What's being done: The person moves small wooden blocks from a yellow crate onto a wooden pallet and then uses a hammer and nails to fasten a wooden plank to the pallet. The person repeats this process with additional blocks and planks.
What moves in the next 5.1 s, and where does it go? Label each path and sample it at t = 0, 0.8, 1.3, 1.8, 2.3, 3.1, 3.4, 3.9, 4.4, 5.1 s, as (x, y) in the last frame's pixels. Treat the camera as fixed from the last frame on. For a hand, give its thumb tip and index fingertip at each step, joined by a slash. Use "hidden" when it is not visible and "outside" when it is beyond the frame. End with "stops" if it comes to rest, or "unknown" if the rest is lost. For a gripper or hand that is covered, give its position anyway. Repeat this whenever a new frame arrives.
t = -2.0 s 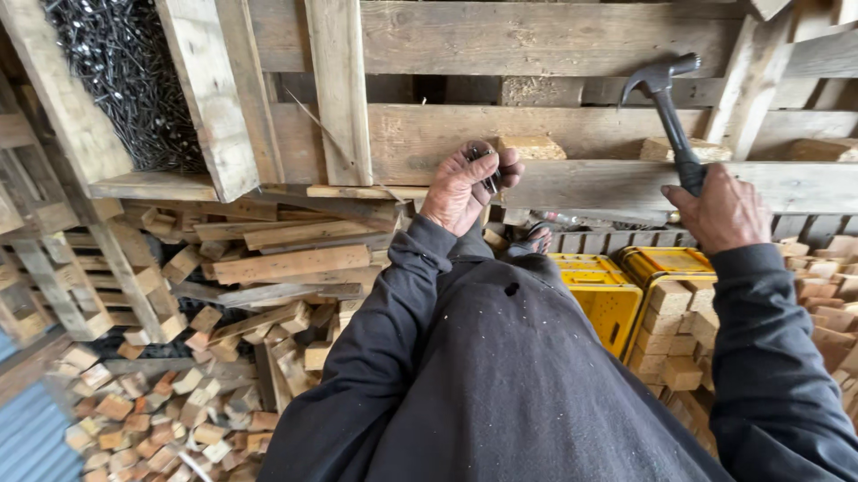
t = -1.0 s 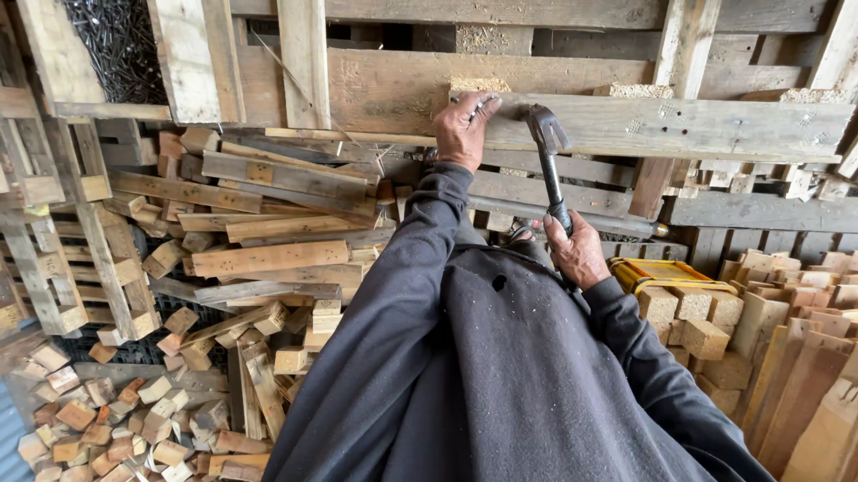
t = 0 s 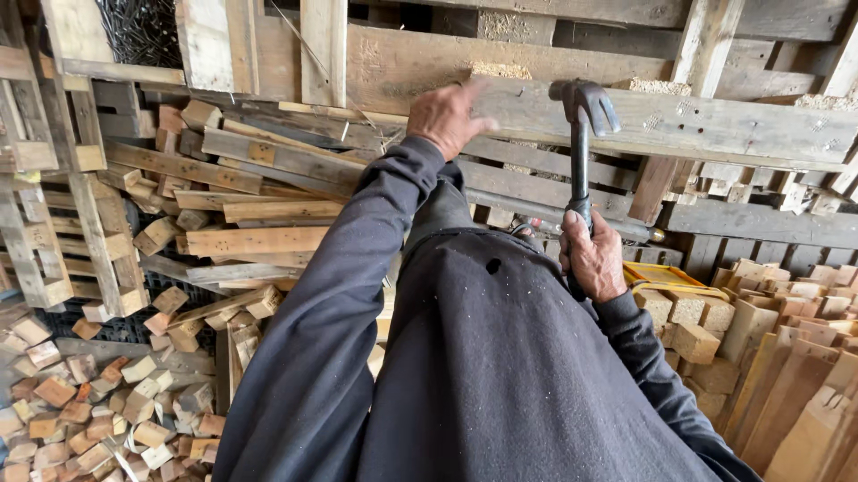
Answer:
claw hammer: (581, 167) (829, 233) (851, 147) (851, 64) (623, 114) (569, 162) (585, 155) (736, 225) (808, 210) (544, 162)
handful of nails: (478, 88) (450, 64) (450, 58) (457, 58) (460, 75) (465, 104) (457, 111) hidden hidden hidden
left hand: (500, 119)/(486, 82) (448, 47)/(444, 50) (453, 46)/(447, 47) (457, 47)/(451, 52) (436, 43)/(438, 47) (488, 85)/(482, 80) (491, 106)/(488, 97) (442, 57)/(452, 69) (446, 48)/(449, 58) (447, 52)/(447, 58)
right hand: (569, 213)/(566, 231) (841, 294)/(740, 208) outside/(798, 144) outside/(849, 85) (607, 181)/(608, 191) (563, 204)/(567, 218) (571, 213)/(568, 220) (624, 237)/(609, 211) (753, 236)/(714, 197) (558, 187)/(567, 196)

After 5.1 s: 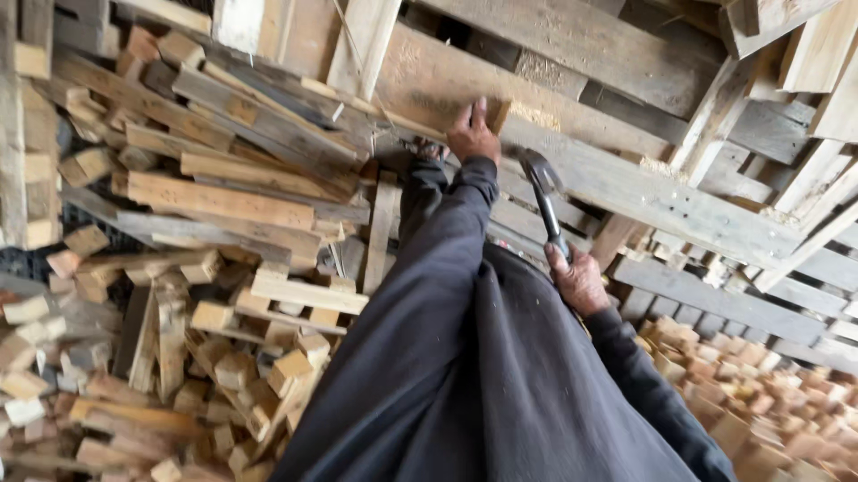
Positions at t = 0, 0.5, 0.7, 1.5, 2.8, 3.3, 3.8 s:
claw hammer: (547, 212) (552, 220) (544, 221) (563, 57) stops
grey plank with blocks nailed on: (646, 198) (646, 198) (646, 198) (662, 235) (475, 437) (300, 480) hidden
left hand: (482, 85)/(477, 88) (463, 102)/(458, 96) (469, 108)/(475, 120) (572, 180)/(565, 165) (485, 415)/(486, 383) (449, 342)/(452, 321) (480, 351)/(473, 363)
right hand: (552, 237)/(557, 245) (550, 244)/(558, 246) (541, 247)/(549, 255) (577, 162)/(591, 155) (474, 407)/(483, 381) (302, 467)/(300, 440) (397, 439)/(402, 438)

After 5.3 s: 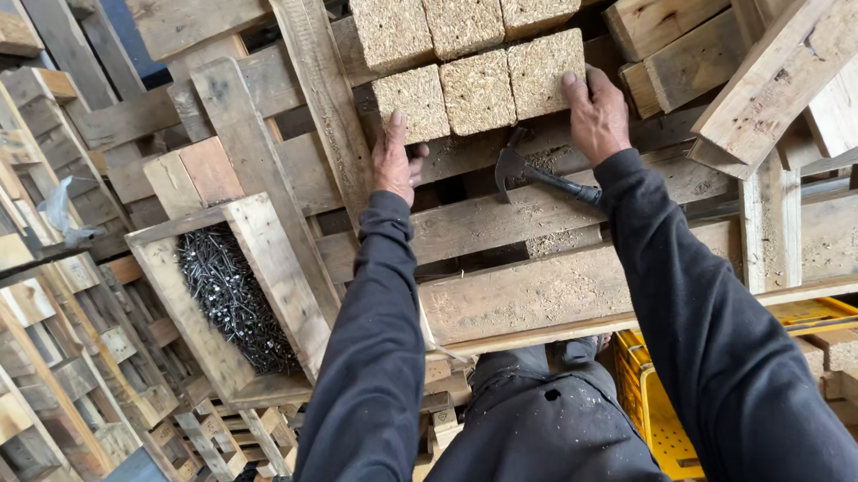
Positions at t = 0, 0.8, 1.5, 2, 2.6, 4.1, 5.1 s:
chipboard block: (412, 106) (603, 314) (611, 313) (665, 340) stops
chipboard block: (477, 92) (666, 302) (684, 310) (699, 306) (766, 333) (766, 333) (794, 313)
chipboard block: (546, 75) (740, 302) (756, 313) (852, 330) (841, 312) outside outside
left hand: (393, 112)/(394, 111) (578, 295)/(532, 289) (638, 315)/(609, 237) (631, 326)/(624, 253) (739, 284)/(738, 256) (668, 251)/(651, 240) (706, 255)/(694, 250)
right hand: (565, 72)/(572, 66) (735, 271)/(748, 270) (707, 308)/(734, 237) (739, 334)/(836, 289) (734, 333)/(814, 298) (702, 334)/(718, 296) (697, 331)/(698, 315)

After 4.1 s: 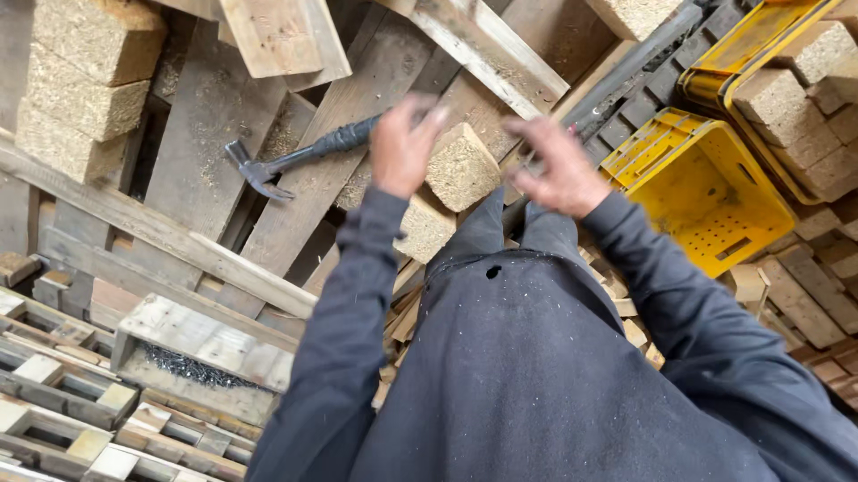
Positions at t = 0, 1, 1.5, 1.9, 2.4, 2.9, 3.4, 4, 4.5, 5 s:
chipboard block: (422, 229) (422, 229) (422, 229) (422, 229) (422, 229) (422, 229) (422, 229) (390, 237) (383, 224) (389, 216)
chipboard block: (463, 167) (491, 130) (481, 153) (527, 134) (498, 142) (503, 143) (475, 127) stops
left hand: (440, 113)/(433, 106) (469, 93)/(478, 86) (442, 162)/(448, 144) (521, 111)/(525, 106) (474, 149)/(457, 118) (486, 141)/(467, 111) (380, 205)/(374, 196) (375, 219)/(368, 197) (365, 178)/(356, 169) (420, 204)/(393, 200)
right hand: (514, 170)/(509, 123) (514, 168)/(516, 148) (492, 199)/(527, 138) (513, 173)/(515, 173) (481, 186)/(481, 199) (503, 183)/(505, 188) (473, 216)/(470, 190) (450, 217)/(440, 178) (454, 197)/(440, 193) (439, 180)/(440, 166)

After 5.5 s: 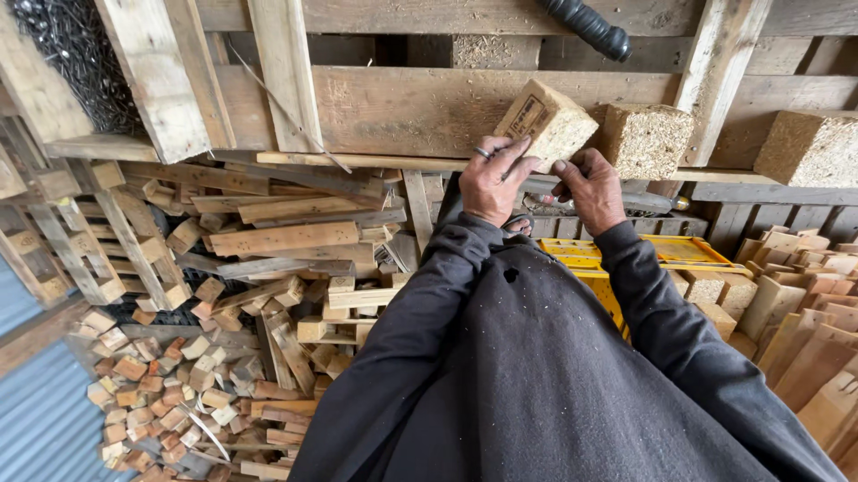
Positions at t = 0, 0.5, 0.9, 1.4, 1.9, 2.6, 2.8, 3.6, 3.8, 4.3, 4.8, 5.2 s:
chipboard block: (546, 126) (508, 142) (504, 112) (532, 121) (515, 124) (504, 123) (496, 124) (504, 131) (508, 131) (551, 136) (524, 142) (537, 136)
left hand: (533, 163)/(524, 140) (469, 181)/(460, 161) (483, 61)/(468, 101) (488, 146)/(492, 128) (463, 135)/(464, 102) (484, 149)/(486, 151) (473, 150)/(478, 145) (476, 107)/(489, 96) (490, 108)/(493, 89) (548, 186)/(528, 151) (520, 191)/(476, 145) (535, 175)/(506, 156)
right hand: (558, 162)/(563, 165) (550, 179)/(551, 166) (530, 139)/(531, 139) (570, 168)/(595, 114) (565, 155)/(561, 125) (531, 116)/(542, 88) (542, 126)/(532, 112) (485, 213)/(467, 187) (552, 166)/(551, 147) (590, 119)/(582, 96) (541, 131)/(544, 105) (555, 109)/(544, 98)

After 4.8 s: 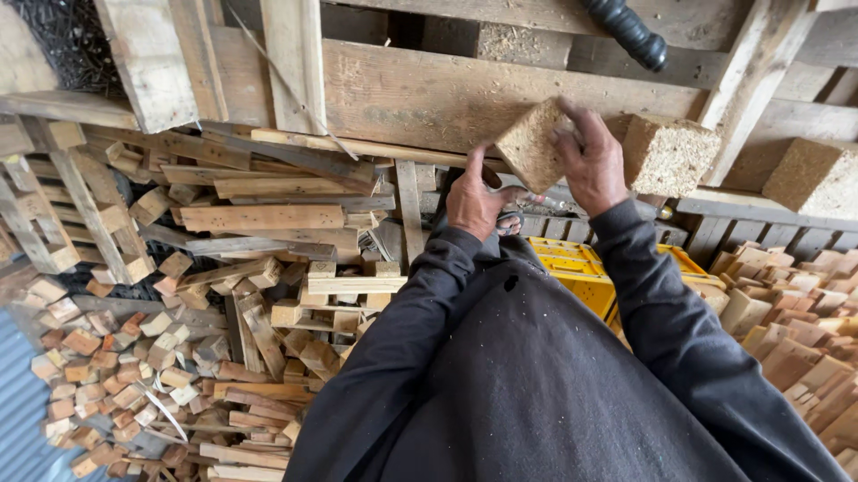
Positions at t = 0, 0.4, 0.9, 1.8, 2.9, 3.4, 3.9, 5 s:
chipboard block: (539, 145) (553, 139) (504, 134) (498, 115) (512, 108) (494, 134) (510, 147) (526, 170)
left hand: (530, 194)/(489, 142) (545, 179)/(517, 156) (490, 169)/(474, 150) (567, 232)/(570, 246) (495, 135)/(497, 89) (470, 177)/(483, 131) (510, 168)/(495, 107) (850, 54)/(760, 35)
right hand: (560, 135)/(565, 108) (578, 114)/(568, 102) (524, 124)/(514, 104) (607, 256)/(602, 238) (605, 189)/(595, 172) (579, 193)/(570, 177) (726, 44)/(740, 21) (691, 118)/(658, 93)

